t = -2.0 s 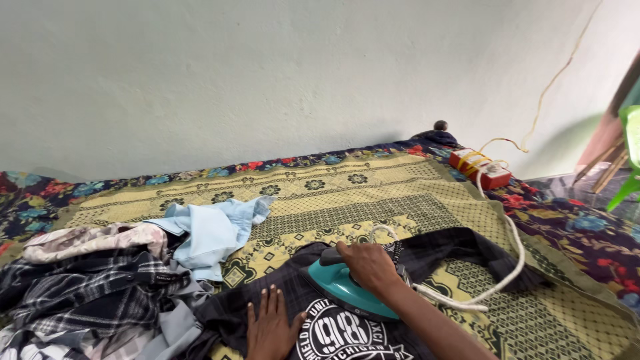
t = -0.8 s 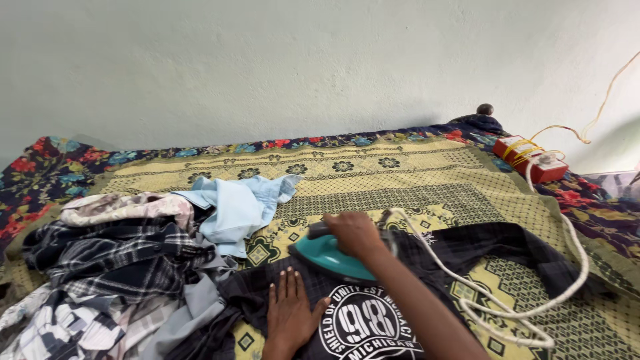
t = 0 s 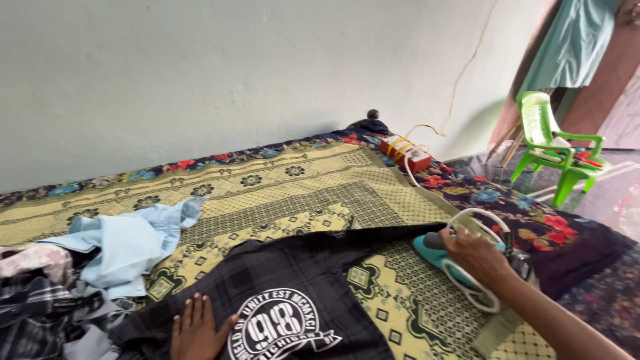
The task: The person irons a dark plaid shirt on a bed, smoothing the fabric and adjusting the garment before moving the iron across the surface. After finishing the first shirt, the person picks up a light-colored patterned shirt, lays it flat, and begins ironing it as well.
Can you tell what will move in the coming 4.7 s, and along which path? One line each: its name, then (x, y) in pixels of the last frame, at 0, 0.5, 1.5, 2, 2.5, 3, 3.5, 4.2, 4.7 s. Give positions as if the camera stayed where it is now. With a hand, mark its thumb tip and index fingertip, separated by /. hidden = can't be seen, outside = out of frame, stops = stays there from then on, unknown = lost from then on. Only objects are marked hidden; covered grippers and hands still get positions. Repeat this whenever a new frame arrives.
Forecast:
teal and grey iron: (468, 258) (448, 284) (444, 277) (445, 274) (491, 354) (491, 354) hidden hidden hidden
dark plaid shirt with 98 print: (278, 305) (275, 303) (280, 300) (184, 326) outside hidden hidden hidden hidden
left hand: (235, 317)/(200, 296) (228, 293)/(210, 288) (241, 224)/(228, 222) (40, 122)/outside unknown
right hand: (451, 244)/(446, 233) (415, 306)/(404, 287) (417, 297)/(400, 286) (409, 299)/(398, 282) outside/(93, 252) (202, 242)/(193, 226) unknown

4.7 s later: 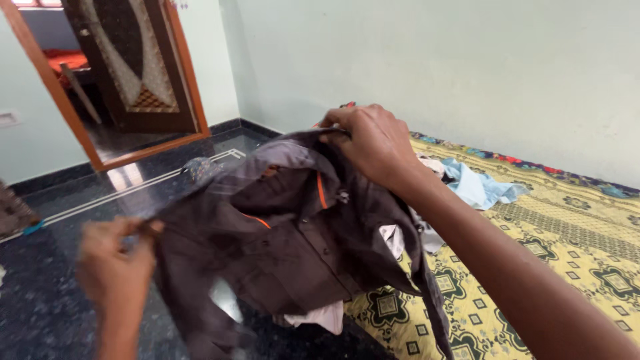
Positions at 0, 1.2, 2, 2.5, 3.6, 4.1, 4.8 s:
dark plaid shirt with 98 print: (295, 240) (117, 253) (247, 198) (248, 194) (254, 197) stops
light camouflage-patterned shirt: (432, 165) (432, 165) (432, 165) (432, 165) (432, 165) (432, 165) (397, 160)
left hand: (158, 225)/(139, 228) (66, 217)/(66, 223) (303, 191)/(295, 182) (325, 204)/(320, 195) (385, 213)/(377, 201) (381, 206)/(383, 197) (382, 209)/(382, 193)
right hand: (324, 136)/(324, 126) (229, 259)/(225, 256) (317, 212)/(323, 210) (318, 215)/(317, 210) (410, 232)/(413, 228) (414, 226)/(413, 223) (416, 182)/(423, 175)

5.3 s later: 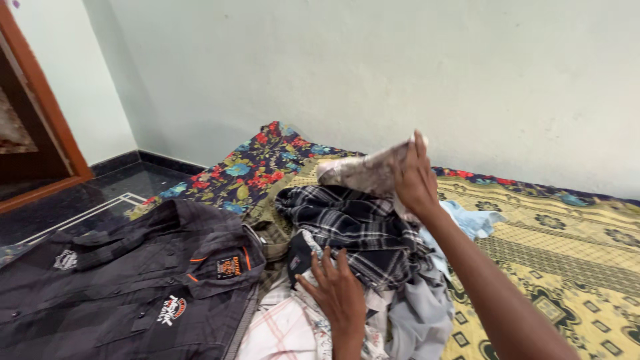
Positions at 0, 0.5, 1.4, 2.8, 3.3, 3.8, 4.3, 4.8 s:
light camouflage-patterned shirt: (375, 172) (544, 222) (536, 302) (612, 357) outside outside outside outside
left hand: (345, 270)/(340, 251) (349, 262)/(340, 254) (531, 334)/(538, 306) outside outside outside outside/(629, 279) outside/(620, 263)
right hand: (391, 159)/(417, 136) (636, 169)/outside outside outside outside outside outside outside

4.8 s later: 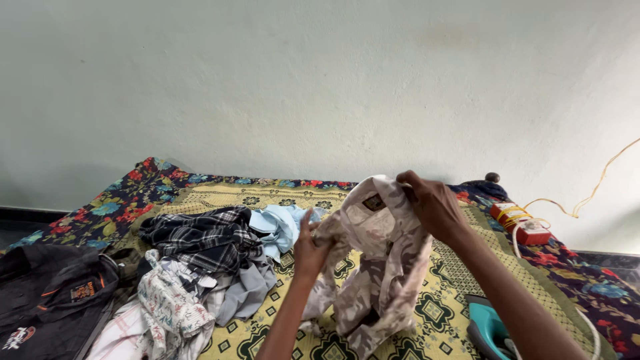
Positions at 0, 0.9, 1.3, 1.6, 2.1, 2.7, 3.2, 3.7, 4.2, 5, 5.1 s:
light camouflage-patterned shirt: (375, 262) (362, 256) (370, 263) (367, 280) (363, 287) (365, 286) (362, 289) (363, 293) (364, 286) (361, 287) (361, 290)
left hand: (337, 238)/(319, 213) (287, 134)/(276, 124) (284, 183)/(282, 179) (321, 220)/(315, 200) (338, 282)/(334, 268) (352, 289)/(360, 280) (352, 289)/(356, 278) (304, 314)/(313, 304) (340, 351)/(344, 330) (304, 324)/(302, 314) (301, 325)/(293, 322)
right hand: (407, 188)/(402, 180) (479, 161)/(473, 151) (442, 181)/(446, 175) (408, 215)/(412, 200) (379, 285)/(387, 275) (370, 275)/(372, 285) (364, 281)/(365, 280) (361, 314)/(362, 306) (355, 359)/(360, 346) (356, 356)/(359, 348) (354, 358)/(356, 340)

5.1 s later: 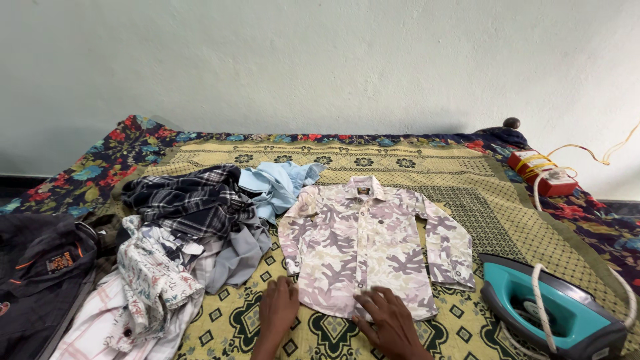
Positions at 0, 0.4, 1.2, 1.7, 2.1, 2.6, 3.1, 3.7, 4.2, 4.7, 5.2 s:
left hand: (298, 286)/(291, 282) (306, 297)/(294, 295) (373, 331)/(368, 306) (370, 321)/(373, 315) (375, 313)/(379, 308) (353, 273)/(348, 274) (297, 257)/(286, 243) (311, 258)/(305, 244) (310, 222)/(311, 211) (303, 210)/(299, 202) (336, 210)/(332, 198)
right hand: (355, 318)/(357, 300) (349, 329)/(355, 300) (489, 312)/(474, 310) (431, 293)/(445, 292) (430, 297)/(445, 292) (413, 283)/(434, 265) (330, 266)/(346, 251) (331, 269)/(347, 253) (314, 244)/(325, 228) (315, 250)/(326, 235) (312, 252)/(323, 236)

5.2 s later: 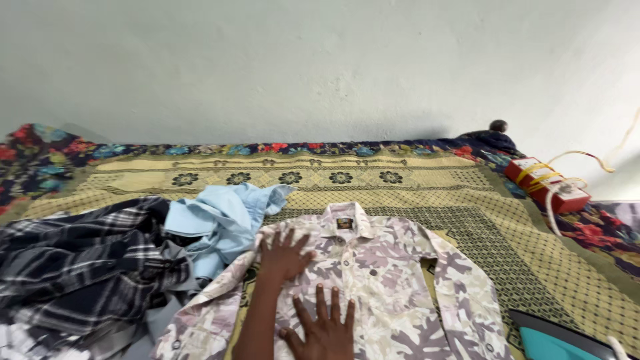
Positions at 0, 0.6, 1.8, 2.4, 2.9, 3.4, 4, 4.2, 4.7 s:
light camouflage-patterned shirt: (350, 290) (353, 291) (348, 264) (351, 274) stops
left hand: (313, 250)/(306, 231) (338, 241)/(329, 235) (339, 235)/(342, 222) (344, 232)/(341, 228) (347, 230)/(342, 226) (343, 229)/(339, 223) (340, 231)/(335, 221) (341, 232)/(336, 220) (346, 235)/(344, 223)
right hand: (282, 327)/(298, 294) (310, 324)/(310, 303) (357, 228)/(357, 217) (360, 239)/(352, 232) (356, 232)/(350, 229) stops

